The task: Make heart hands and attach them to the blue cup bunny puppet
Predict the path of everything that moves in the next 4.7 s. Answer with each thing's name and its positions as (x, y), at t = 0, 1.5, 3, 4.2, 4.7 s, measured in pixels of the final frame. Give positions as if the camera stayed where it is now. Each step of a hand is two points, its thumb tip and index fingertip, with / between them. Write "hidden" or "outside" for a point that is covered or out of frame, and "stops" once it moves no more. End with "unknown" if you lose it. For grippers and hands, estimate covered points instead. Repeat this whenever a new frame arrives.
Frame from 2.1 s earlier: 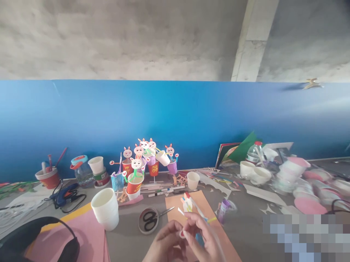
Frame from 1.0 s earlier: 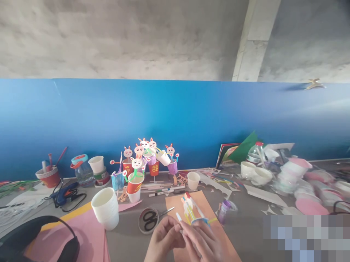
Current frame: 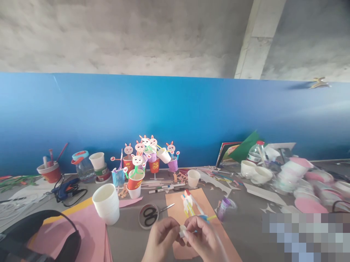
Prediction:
small round white paper cutout with red heart: (183, 231) (182, 229) (183, 232) (179, 220) (179, 220)
left hand: (180, 224)/(182, 240) (181, 226)/(180, 236) (180, 228)/(180, 238) (181, 223)/(176, 231) (179, 224)/(176, 231)
right hand: (185, 228)/(189, 237) (185, 225)/(185, 232) (191, 220)/(185, 236) (177, 218)/(183, 229) (177, 217)/(183, 229)

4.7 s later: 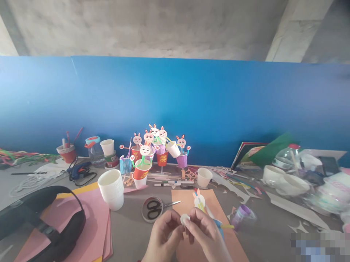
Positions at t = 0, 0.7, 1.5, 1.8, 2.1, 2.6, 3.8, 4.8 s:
left hand: (185, 224)/(181, 231) (181, 222)/(180, 229) (176, 227)/(178, 233) (175, 226)/(177, 233) (176, 230)/(179, 234) (176, 229)/(180, 235) (177, 230)/(180, 237) (178, 231)/(179, 240)
right hand: (183, 216)/(189, 231) (188, 218)/(185, 218) (187, 220)/(181, 224) (187, 223)/(183, 227) (187, 222)/(183, 227) (188, 222)/(184, 227) (190, 224)/(186, 230) (191, 224)/(187, 236)

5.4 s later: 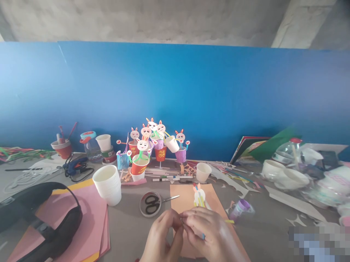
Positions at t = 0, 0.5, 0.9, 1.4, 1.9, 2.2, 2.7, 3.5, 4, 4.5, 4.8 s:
small round white paper cutout with red heart: hidden hidden hidden hidden (184, 221) (184, 222) (180, 219) (179, 218) (185, 229) (185, 232) (187, 234)
left hand: (177, 228)/(178, 237) (177, 225)/(180, 236) (178, 228)/(179, 238) (177, 227)/(178, 237) (177, 226)/(179, 235) (177, 229)/(178, 237) (177, 216)/(177, 229) (177, 215)/(175, 223) (184, 229)/(180, 233) (182, 230)/(180, 233) (185, 233)/(181, 238)
right hand: (191, 222)/(186, 236) (189, 220)/(185, 230) (195, 226)/(189, 238) (192, 224)/(186, 230) (195, 221)/(189, 225) (194, 224)/(189, 231) (196, 215)/(193, 221) (182, 221)/(183, 224) (185, 234)/(190, 231) (188, 243)/(189, 234) (193, 242)/(190, 233)

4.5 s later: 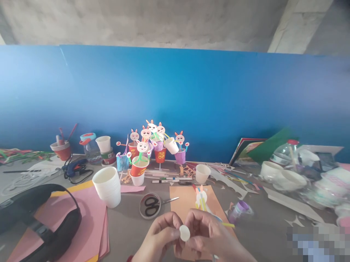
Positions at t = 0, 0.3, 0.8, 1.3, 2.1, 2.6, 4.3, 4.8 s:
small round white paper cutout with red heart: (184, 233) (187, 235) (185, 229) (183, 228) (183, 226) (183, 223) (221, 190) (213, 183)
blue cup bunny puppet with yellow straw arms: (206, 213) (206, 213) (206, 213) (206, 213) (206, 213) (206, 213) (214, 220) (203, 231)
left hand: (181, 231)/(179, 234) (185, 234)/(181, 240) (184, 228)/(181, 235) (181, 227)/(179, 231) (182, 229)/(179, 234) (181, 222)/(178, 227) (204, 234)/(201, 208) (173, 232)/(179, 196)
right hand: (188, 245)/(188, 235) (193, 243)/(190, 234) (194, 234)/(190, 230) (193, 237)/(190, 232) (194, 228)/(192, 230) (186, 219)/(191, 225) (229, 195)/(225, 198) unknown

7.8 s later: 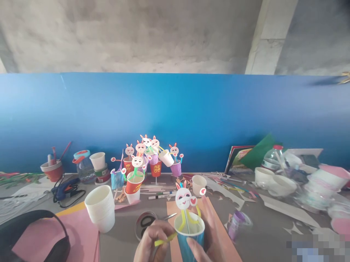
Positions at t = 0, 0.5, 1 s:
blue cup bunny puppet with yellow straw arms: (189, 229) (184, 230) (182, 231)
right hand: (191, 230)/(202, 199) (183, 239)/(199, 203) (181, 239)/(194, 202)

